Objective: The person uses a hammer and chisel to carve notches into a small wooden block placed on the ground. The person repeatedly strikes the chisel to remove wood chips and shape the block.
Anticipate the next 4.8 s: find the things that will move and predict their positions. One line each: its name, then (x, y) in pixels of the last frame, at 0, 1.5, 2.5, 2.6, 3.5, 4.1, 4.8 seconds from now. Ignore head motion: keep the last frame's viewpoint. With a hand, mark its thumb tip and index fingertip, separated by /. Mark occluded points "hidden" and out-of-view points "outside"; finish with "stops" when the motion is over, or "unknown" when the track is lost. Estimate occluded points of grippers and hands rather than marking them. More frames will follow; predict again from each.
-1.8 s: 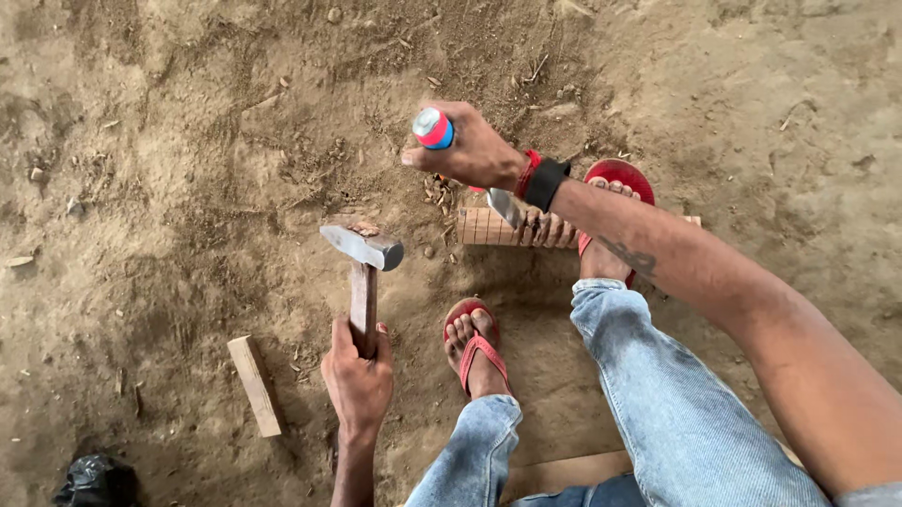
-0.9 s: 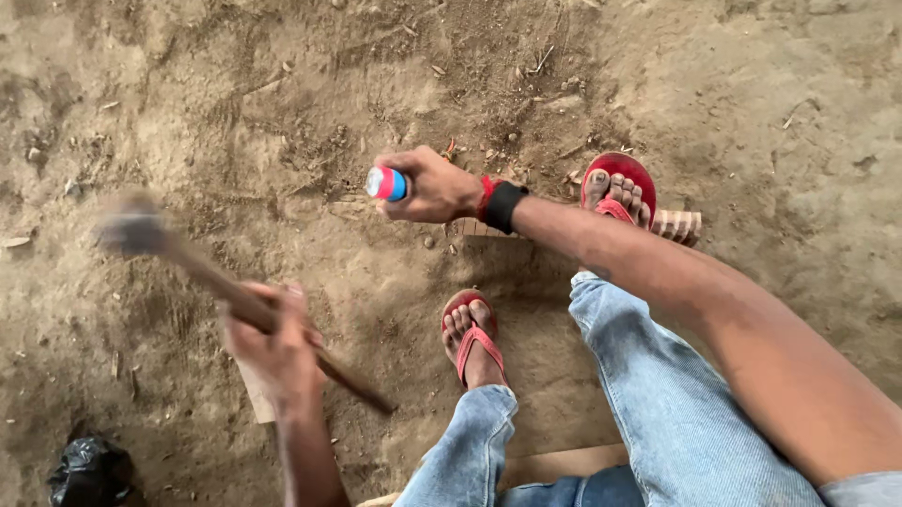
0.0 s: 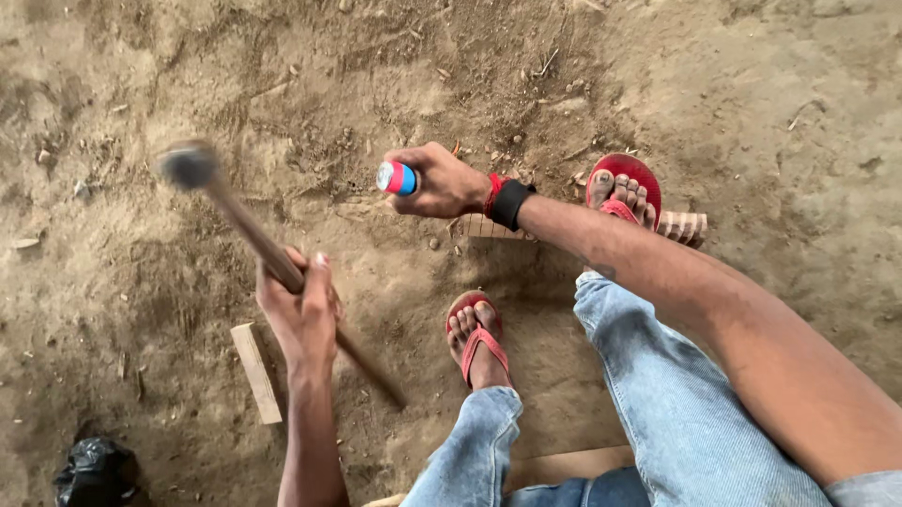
wooden-handled hammer: (268, 253) (390, 220) (357, 238) (359, 242) (298, 250) (334, 194) (340, 191)
chisel with blue and pink handle: (423, 186) (492, 180) (497, 128) (495, 129) (429, 155) (445, 154) (451, 154)
left hand: (328, 264)/(315, 265) (387, 255)/(378, 247) (372, 268)/(355, 267) (374, 276)/(359, 275) (337, 256)/(320, 252) (363, 212)/(353, 207) (357, 222)/(347, 207)
right hand: (392, 207)/(390, 188) (451, 190)/(445, 172) (449, 85)/(460, 82) (448, 88)/(457, 86) (389, 165)/(383, 147) (400, 145)/(397, 138) (406, 148)/(395, 129)

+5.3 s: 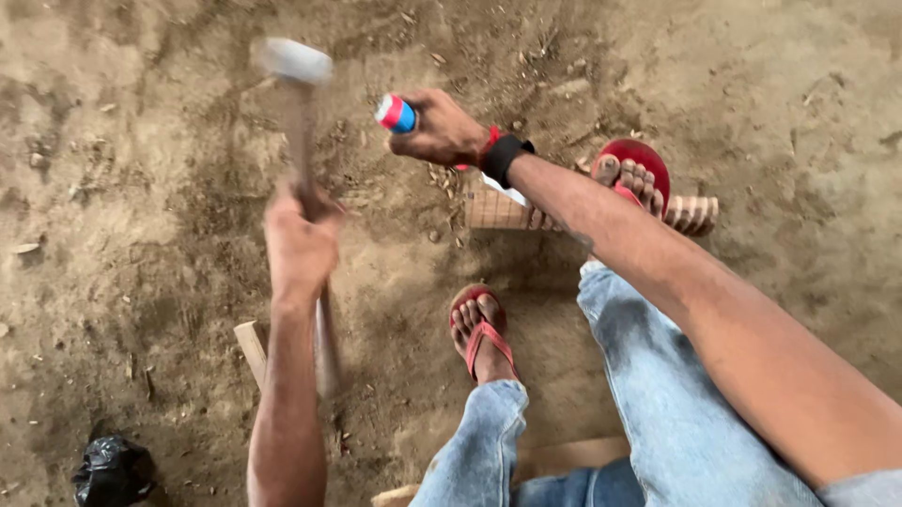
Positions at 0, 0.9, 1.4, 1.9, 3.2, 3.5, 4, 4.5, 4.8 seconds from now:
wooden-handled hammer: (306, 183) (344, 194) (286, 182) (353, 159) (381, 290) stops
chisel with blue and pink handle: (445, 151) (448, 153) (458, 153) (476, 148) (588, 126) (596, 126) (564, 158) (601, 67) (625, 162)
notched wooden block: (591, 211) (591, 211) (591, 211) (591, 211) (569, 199) (571, 194) (569, 200) (559, 189) (559, 189)
left hand: (337, 206)/(328, 197) (341, 214)/(342, 205) (331, 202)/(320, 194) (357, 199)/(350, 181) (402, 291)/(382, 295) (406, 295)/(385, 299) (405, 291)/(385, 292) stops
right hand: (394, 141)/(394, 126) (396, 137)/(396, 126) (403, 140)/(402, 127) (426, 131)/(425, 107) (547, 190)/(532, 178) (549, 190)/(534, 174) (524, 209)/(523, 198) (625, 61)/(581, 54) (682, 110)/(678, 101)

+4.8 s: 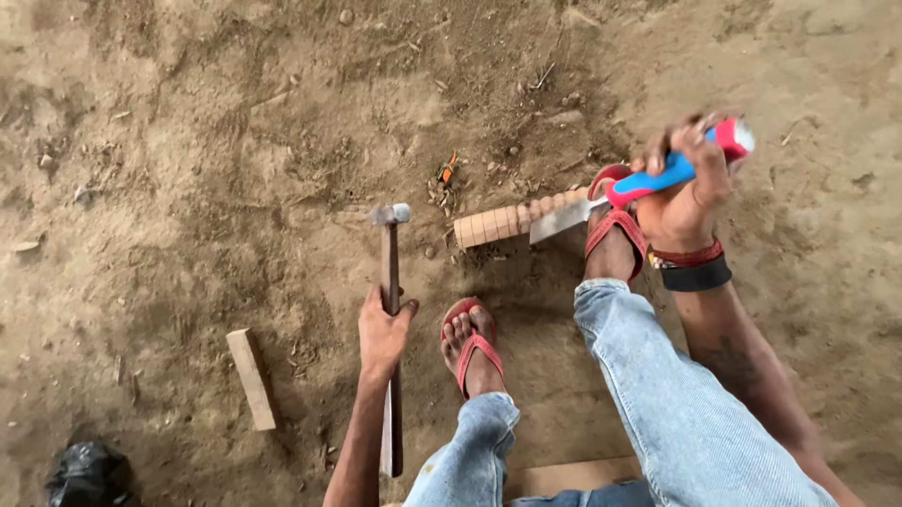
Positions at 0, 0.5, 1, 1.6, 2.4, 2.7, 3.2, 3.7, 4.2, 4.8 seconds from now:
wooden-handled hammer: (390, 296) (406, 293) (457, 247) (638, 129) (644, 144) (581, 160) (641, 178) (464, 237) (486, 235) (479, 260)
chisel with blue and pink handle: (641, 183) (630, 202) (631, 217) (622, 217) (673, 217) (632, 222) (654, 214) (580, 225) (584, 227) (601, 219)
left hand: (413, 303)/(395, 301) (426, 301)/(405, 297) (465, 266)/(454, 248) (695, 163)/(720, 137) (673, 191)/(671, 164) (642, 179)/(652, 152) (623, 189)/(624, 167) (522, 217)/(529, 208) (520, 229)/(521, 215) (525, 238)/(523, 226)
right hand: (699, 135)/(694, 127) (703, 162)/(685, 176) (691, 195)/(681, 197) (673, 197)/(667, 216) (666, 187)/(657, 179) (643, 202)/(640, 206) (632, 206)/(634, 206) (593, 217)/(583, 209) (586, 205)/(585, 201) (612, 201)/(606, 195)

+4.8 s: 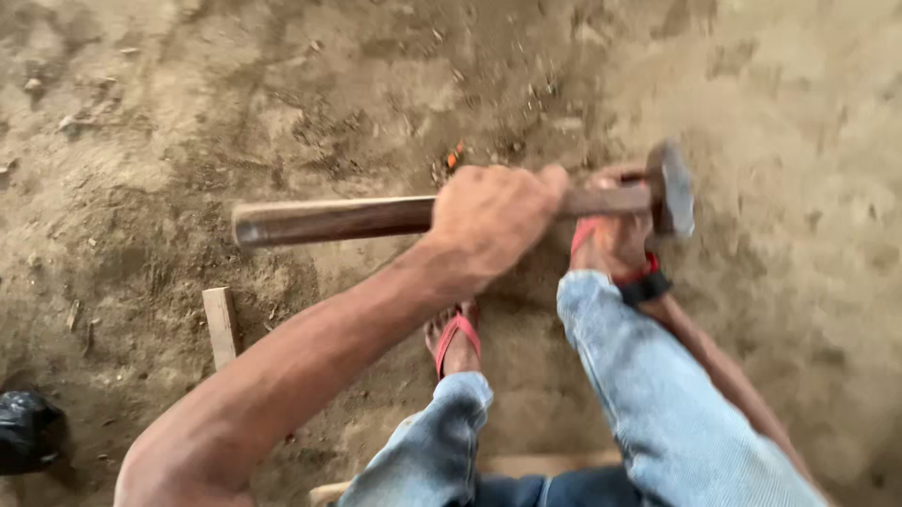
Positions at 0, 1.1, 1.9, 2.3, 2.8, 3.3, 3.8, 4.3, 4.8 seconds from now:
wooden-handled hammer: (500, 208) (492, 181) (431, 192) (430, 200) (441, 199) (623, 108) (555, 95) (622, 79) (635, 78)
chisel with blue and pink handle: (599, 204) (577, 152) (613, 170) (609, 172) (606, 161) (633, 173) (614, 179) (619, 171) (628, 164)
left hand: (547, 191)/(546, 180) (452, 198)/(457, 190) (418, 219)/(408, 198) (423, 227)/(411, 212) (444, 218)/(429, 200) (666, 118)/(681, 87) (638, 114)/(648, 92) (676, 81)/(669, 70) (661, 81)/(674, 41)
right hand: (612, 188)/(607, 183) (646, 123)/(621, 115) (669, 121)/(659, 135) (666, 120)/(658, 140) (659, 103)/(653, 122) (662, 128)/(654, 130) (659, 137)/(653, 135) (643, 130)/(630, 117) (622, 138)/(613, 133)

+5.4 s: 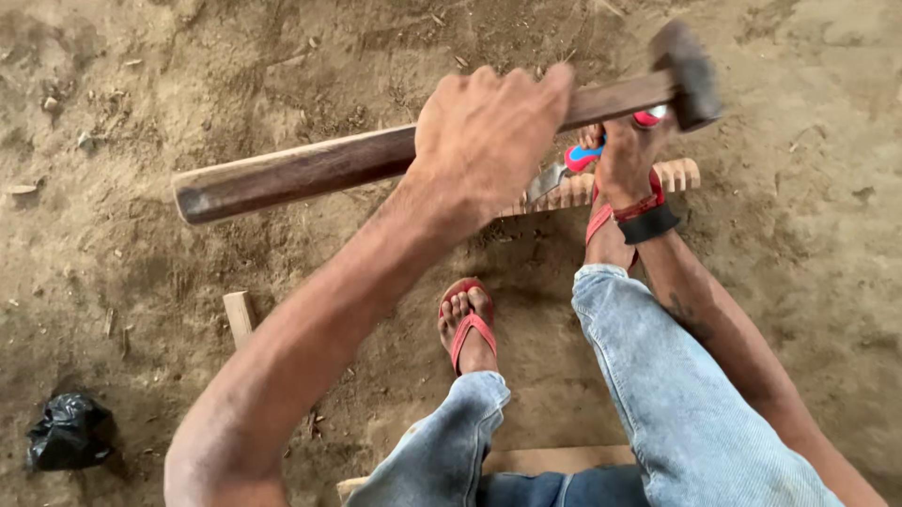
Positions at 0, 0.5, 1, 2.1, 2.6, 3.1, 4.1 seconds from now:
wooden-handled hammer: (493, 130) (553, 103) (457, 158) (371, 330) (334, 334) (361, 313) (394, 294)
chisel with blue and pink handle: (589, 152) (589, 149) (561, 140) (456, 195) (476, 201) (465, 216) (500, 149)
left hand: (545, 102)/(545, 88) (552, 97)/(552, 90) (432, 178)/(437, 162) (397, 327)/(385, 332) (366, 316)/(350, 319) (396, 300)/(380, 313) (414, 299)/(393, 315)
right hand: (606, 98)/(601, 115) (606, 100)/(592, 117) (599, 60)/(597, 69) (419, 226)/(442, 214) (448, 229)/(464, 217) (442, 246)/(453, 224) (457, 133)/(472, 131)

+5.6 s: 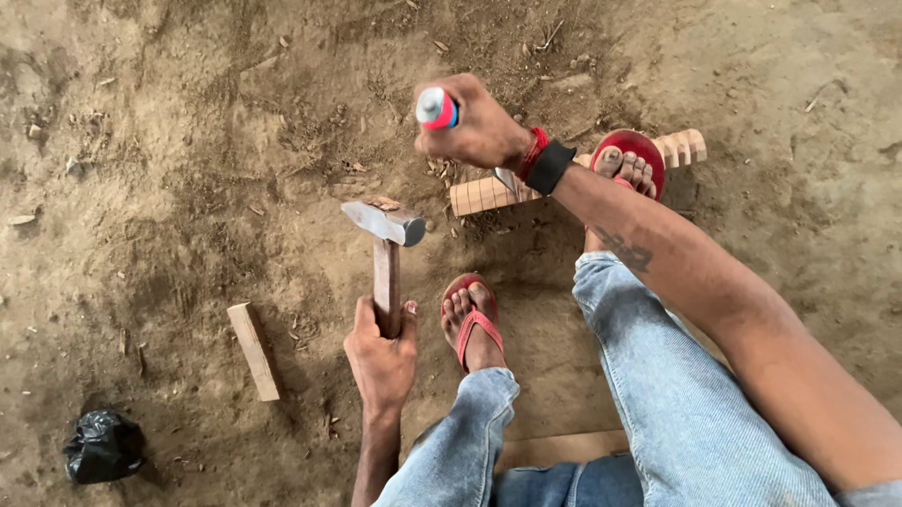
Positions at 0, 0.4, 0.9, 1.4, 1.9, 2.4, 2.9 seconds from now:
wooden-handled hammer: (386, 299) (329, 253) (336, 191) (355, 214) (345, 236) (364, 242) (377, 244)
chisel with blue and pink handle: (468, 145) (455, 146) (455, 143) (476, 128) (608, 114) (609, 130) (628, 42)
left hand: (408, 307)/(391, 321) (366, 259)/(344, 260) (366, 211)/(350, 198) (365, 230)/(350, 212) (367, 249)/(344, 253) (386, 256)/(362, 259) (397, 260)/(377, 261)
right hand: (419, 136)/(424, 124) (409, 146)/(413, 135) (408, 137)/(403, 119) (424, 109)/(424, 102) (549, 190)/(545, 164) (544, 194)/(548, 181) (634, 33)/(633, 11)

